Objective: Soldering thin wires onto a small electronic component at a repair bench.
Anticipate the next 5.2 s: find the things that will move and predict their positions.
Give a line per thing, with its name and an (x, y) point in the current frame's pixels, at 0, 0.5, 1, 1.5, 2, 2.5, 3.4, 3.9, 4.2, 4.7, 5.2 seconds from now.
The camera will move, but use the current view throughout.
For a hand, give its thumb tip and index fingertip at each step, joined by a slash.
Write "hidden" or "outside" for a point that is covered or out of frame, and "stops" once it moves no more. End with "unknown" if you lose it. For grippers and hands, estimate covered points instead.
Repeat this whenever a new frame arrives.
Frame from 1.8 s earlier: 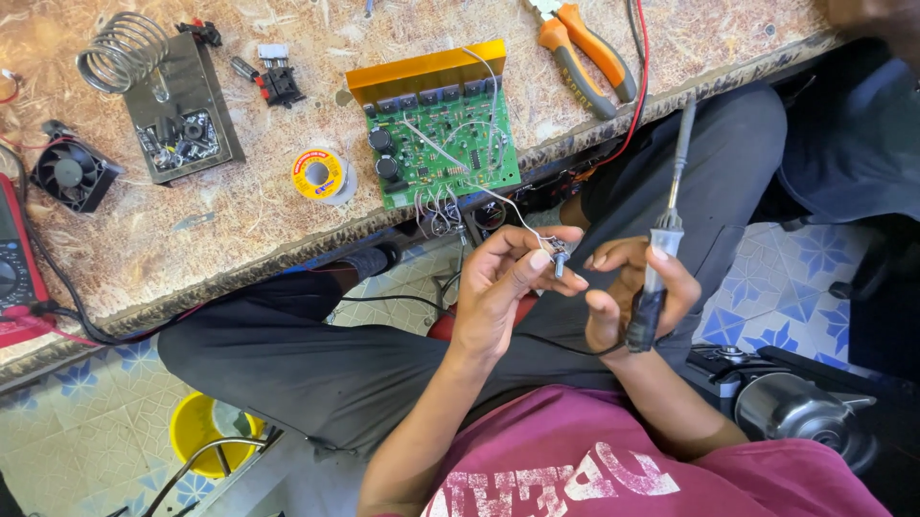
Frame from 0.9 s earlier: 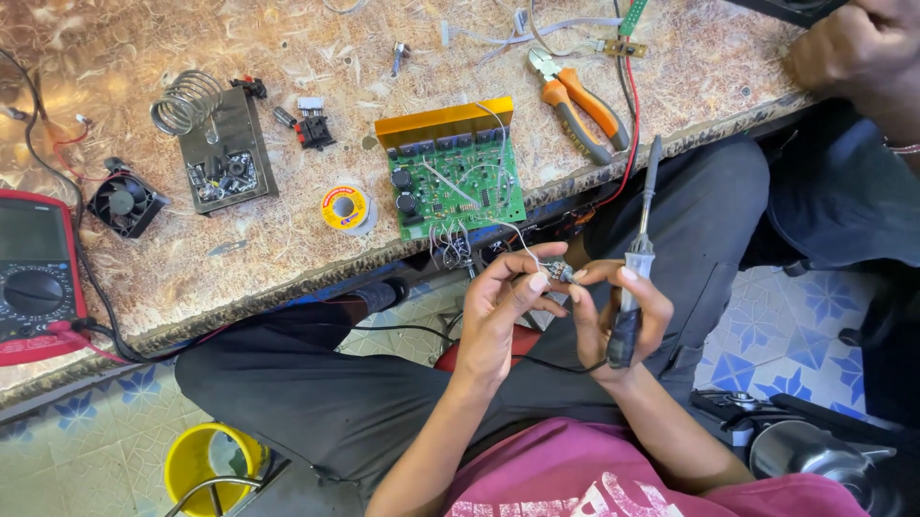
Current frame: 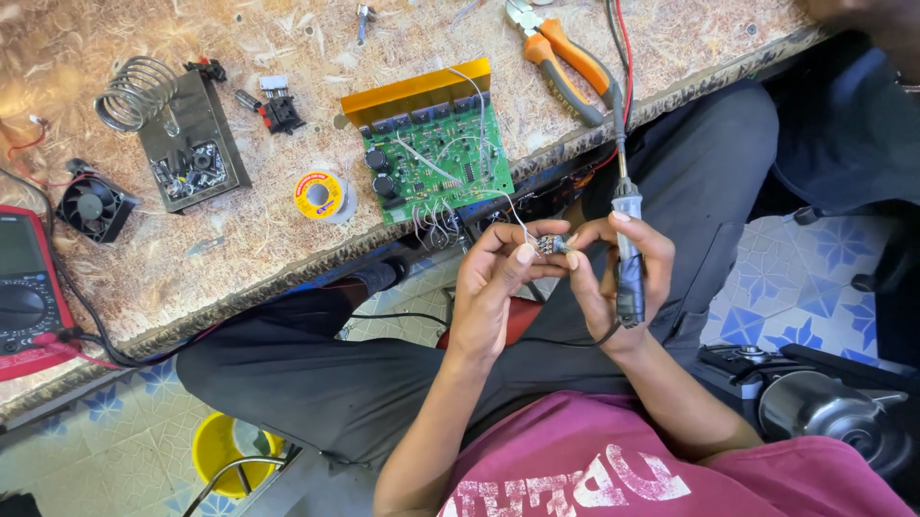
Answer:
soldering iron: (627, 198) (588, 236) (591, 218) (631, 245) (639, 280) (594, 252) (564, 209) (561, 203) (611, 235) (624, 282) (630, 291)
small metal potentiometer: (551, 246) (551, 250) (543, 247) (551, 233) (538, 228) (530, 226) (534, 235) (530, 233) (526, 232) (520, 230) (514, 229)
thin white wire: (510, 204) (514, 210) (508, 208) (503, 197) (498, 195) (493, 191) (497, 201) (493, 198) (486, 194) (481, 193) (479, 192)
left hand: (528, 248)/(534, 245) (535, 255)/(537, 255) (524, 255)/(524, 251) (522, 243)/(522, 241) (507, 240)/(508, 237) (506, 237)/(507, 236) (516, 248)/(516, 244) (510, 240)/(514, 238) (506, 240)/(507, 239) (498, 236)/(497, 235) (490, 235)/(490, 234)
right hand: (573, 249)/(615, 213) (550, 266)/(566, 264) (547, 254)/(559, 246) (600, 306)/(607, 281) (629, 333)/(641, 314) (585, 287)/(582, 278) (547, 243)/(545, 232) (537, 245)/(543, 225) (586, 281)/(595, 260) (611, 338)/(622, 312) (671, 335)/(646, 312)

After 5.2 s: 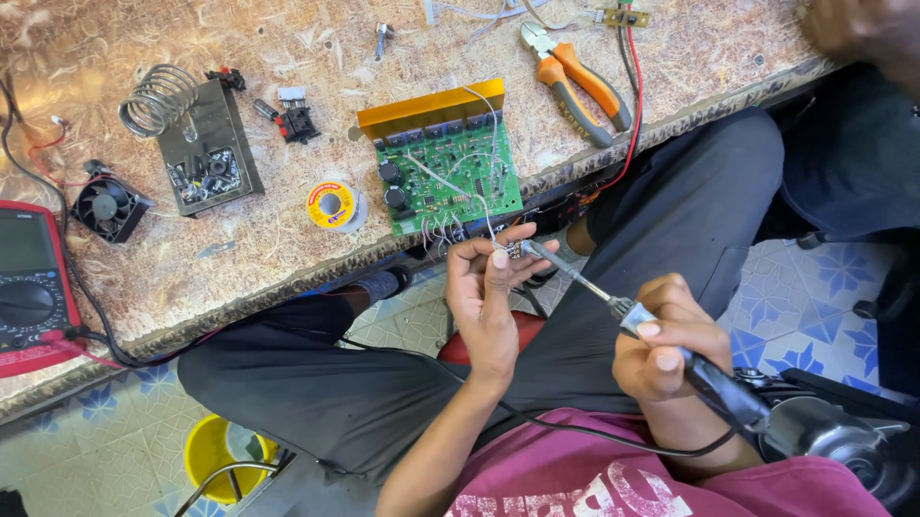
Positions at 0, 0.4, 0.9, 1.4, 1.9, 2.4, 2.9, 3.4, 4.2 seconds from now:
soldering iron: (631, 313) (616, 311) (605, 312) (599, 312) (596, 317) (591, 317) (606, 322) (608, 322) (621, 294)
right hand: (670, 359)/(645, 334) (648, 346)/(628, 332) (627, 347)/(609, 336) (619, 348)/(602, 337) (616, 357)/(597, 347) (609, 356)/(589, 345) (625, 363)/(605, 352) (628, 364)/(611, 352) (619, 340)/(615, 318)

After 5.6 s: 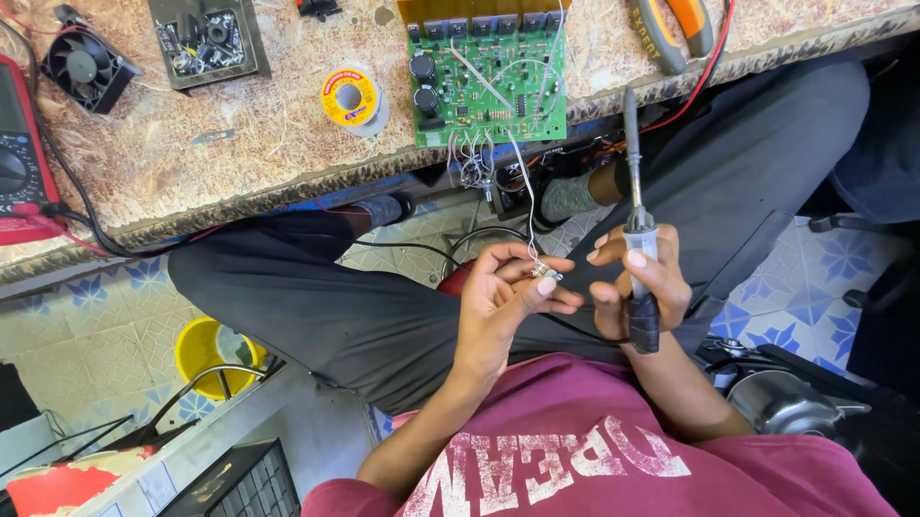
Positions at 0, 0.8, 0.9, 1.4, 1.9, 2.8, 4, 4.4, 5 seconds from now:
soldering iron: (640, 227) (610, 257) (611, 256) (622, 258) (609, 264) (620, 262) (607, 261) (623, 258) (645, 236)
small metal potentiometer: (546, 271) (556, 275) (558, 274) (569, 271) (567, 272) (572, 267) (566, 267) (572, 266) (577, 264)
thin white wire: (529, 194) (535, 197) (534, 192) (535, 200) (538, 199) (537, 199) (535, 196) (541, 196) (551, 196)
thin white wire: (482, 79) (482, 79) (482, 79) (524, 179) (530, 196) (478, 131) (526, 183) (524, 188) (530, 198)
left hand: (550, 284)/(531, 254) (486, 166)/(498, 135) (489, 147)/(498, 111) (487, 176)/(520, 162) (554, 269)/(566, 240) (483, 152)/(490, 119) (554, 223)/(558, 215) (548, 230)/(552, 224) (548, 242)/(555, 235)
right hand: (590, 289)/(621, 258) (563, 287)/(596, 290) (564, 287)/(595, 289) (576, 283)/(605, 287) (569, 289)/(593, 294) (580, 283)/(603, 289) (572, 284)/(594, 289) (582, 281)/(607, 287) (599, 277)/(629, 267)

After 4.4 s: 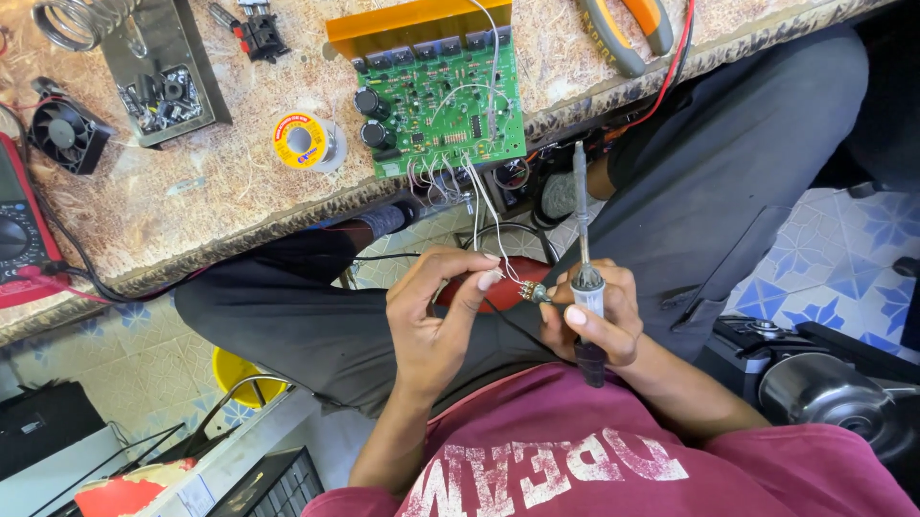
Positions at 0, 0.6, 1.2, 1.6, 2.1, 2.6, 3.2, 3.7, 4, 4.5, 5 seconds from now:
soldering iron: (586, 281) (609, 256) (606, 269) (614, 245) (601, 257) (590, 259) stops
thin white wire: (497, 223) (505, 223) (502, 219) (516, 210) (507, 216) (502, 222) (503, 219) (503, 221) (495, 227) stops
thin white wire: (476, 218) (487, 224) (482, 218) (493, 220) (490, 221) (417, 181) (425, 173) (423, 197) (394, 181) (405, 184) (435, 200)
left hand: (490, 269)/(496, 260) (500, 275)/(509, 264) (499, 277)/(506, 267) (521, 273)/(522, 266) (519, 275)/(523, 265) (407, 223)/(415, 208) (413, 193)/(414, 177) (415, 215)/(406, 211) (357, 198)/(357, 196) (432, 195)/(375, 151) (428, 206)/(426, 188)
right hand: (548, 306)/(569, 313) (566, 300)/(593, 290) (552, 300)/(585, 298) (567, 284)/(603, 280) (550, 297)/(582, 285) (541, 295)/(574, 280) (550, 301)/(580, 286) stops

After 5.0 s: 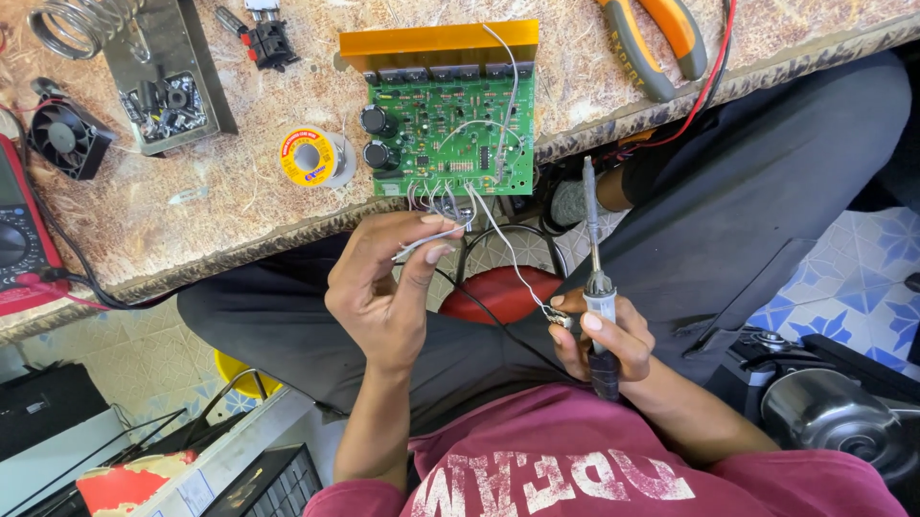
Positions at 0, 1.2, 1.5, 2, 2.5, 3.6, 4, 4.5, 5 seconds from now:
soldering iron: (599, 289) (596, 287) (597, 289) (596, 290) (596, 290) (597, 282) (593, 281) (598, 267) (621, 251)
small metal potentiometer: (561, 319) (561, 319) (563, 319) (559, 319) (557, 320) (559, 319) (556, 316) (565, 308) (566, 294)
thin white wire: (447, 233) (487, 257) (494, 261) (480, 266) (493, 270) (498, 270) (503, 268) (511, 270) (510, 264)
left hand: (440, 240)/(438, 220) (499, 310)/(502, 292) (502, 311)/(513, 294) (487, 310)/(467, 263) (506, 321)/(509, 303) (519, 314)/(514, 306) (527, 314)/(522, 307) (535, 314)/(534, 303) (537, 311)/(534, 301)
right hand: (557, 331)/(587, 319) (553, 329)/(583, 319) (553, 330)/(583, 318) (554, 333)/(583, 320) (555, 333)/(586, 322) (553, 327)/(584, 309) (550, 322)/(575, 306) (568, 319)/(589, 291) (581, 296)/(620, 273)

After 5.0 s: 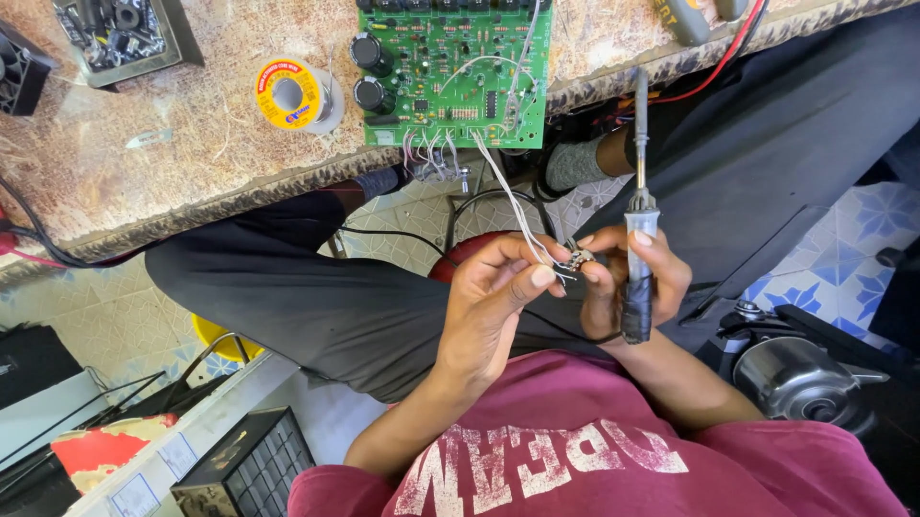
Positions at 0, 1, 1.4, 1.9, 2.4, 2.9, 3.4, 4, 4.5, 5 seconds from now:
soldering iron: (641, 211) (634, 191) (663, 202) (637, 242) (624, 220) (635, 206) (647, 235) (642, 237) (674, 245) (629, 258)
right hand: (595, 259)/(638, 235) (601, 241)/(636, 211) (609, 250)/(652, 223) (566, 269)/(610, 278) (572, 267)/(604, 261) (580, 260)/(620, 245) (566, 265)/(617, 270) (564, 276)/(612, 269) (571, 269)/(632, 274) (579, 278)/(605, 301)

